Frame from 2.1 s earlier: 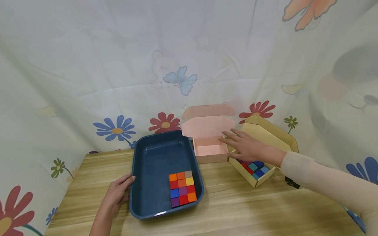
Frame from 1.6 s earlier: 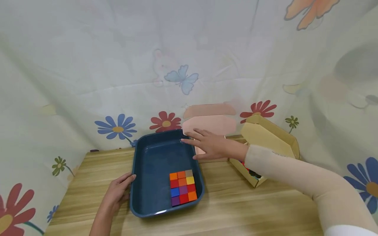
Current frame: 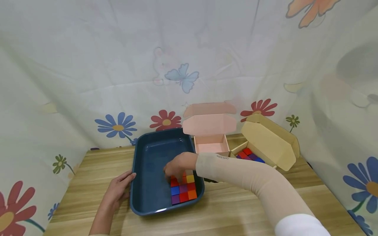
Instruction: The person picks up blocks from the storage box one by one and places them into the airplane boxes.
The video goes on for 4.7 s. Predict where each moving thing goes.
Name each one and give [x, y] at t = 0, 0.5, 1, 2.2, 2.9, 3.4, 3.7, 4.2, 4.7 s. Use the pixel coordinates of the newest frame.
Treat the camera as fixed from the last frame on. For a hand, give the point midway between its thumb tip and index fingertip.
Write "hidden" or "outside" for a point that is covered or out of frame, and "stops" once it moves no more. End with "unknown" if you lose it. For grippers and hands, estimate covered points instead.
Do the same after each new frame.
orange block: [172, 177] [172, 175] [168, 170] [198, 136] [220, 145] [223, 148] [225, 151] [226, 152] [224, 154]
right hand: [172, 183] [170, 179] [165, 172] [193, 139] [214, 146] [214, 149] [216, 150] [217, 152] [208, 149]

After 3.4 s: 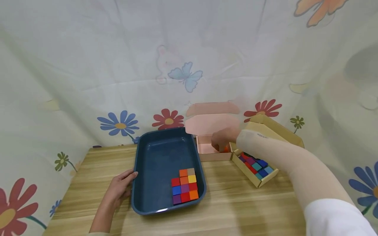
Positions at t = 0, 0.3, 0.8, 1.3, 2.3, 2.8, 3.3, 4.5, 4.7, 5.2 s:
red block: [175, 182] [175, 182] [175, 182] [175, 182] [175, 182] hidden hidden [177, 178] [179, 173] [194, 150]
right hand: [217, 150] [219, 150] [219, 152] [210, 149] [167, 187] [174, 185] [176, 186] [176, 181] [178, 174] [193, 152]

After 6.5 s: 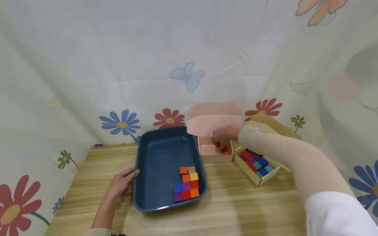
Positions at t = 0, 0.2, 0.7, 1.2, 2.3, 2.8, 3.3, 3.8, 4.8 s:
dark purple block: [178, 197] [178, 197] [178, 197] [178, 197] hidden hidden hidden hidden [174, 165]
right hand: [218, 146] [218, 150] [219, 152] [200, 146] [173, 199] [176, 197] [175, 196] [173, 196] [171, 166]

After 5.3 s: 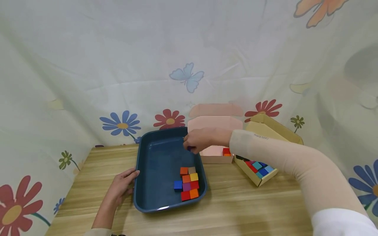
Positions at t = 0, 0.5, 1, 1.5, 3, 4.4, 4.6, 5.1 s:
dark purple block: [190, 148] [211, 138] [222, 144] [226, 147] hidden [226, 146] stops
right hand: [186, 149] [208, 140] [218, 142] [218, 143] [180, 166] [178, 189] [176, 190] [176, 181]

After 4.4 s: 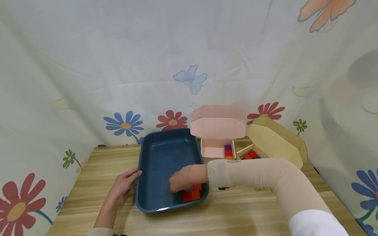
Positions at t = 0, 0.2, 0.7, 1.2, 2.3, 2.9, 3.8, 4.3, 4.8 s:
blue block: hidden hidden [182, 181] [186, 167] [208, 141] [217, 145] [221, 155] stops
right hand: [180, 190] [178, 191] [178, 181] [182, 168] [203, 143] [211, 146] [216, 158] [217, 156] [209, 152]

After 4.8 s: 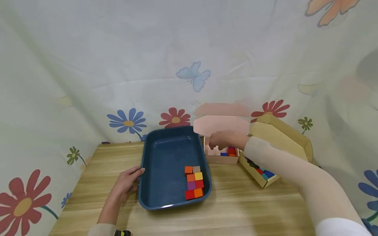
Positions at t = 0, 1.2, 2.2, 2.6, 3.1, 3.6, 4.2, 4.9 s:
orange block: hidden hidden [188, 171] [189, 162] [197, 148] [209, 142] [220, 144] [222, 148]
right hand: [212, 151] [185, 177] [185, 174] [185, 164] [193, 152] [207, 146] [216, 146] [220, 152]

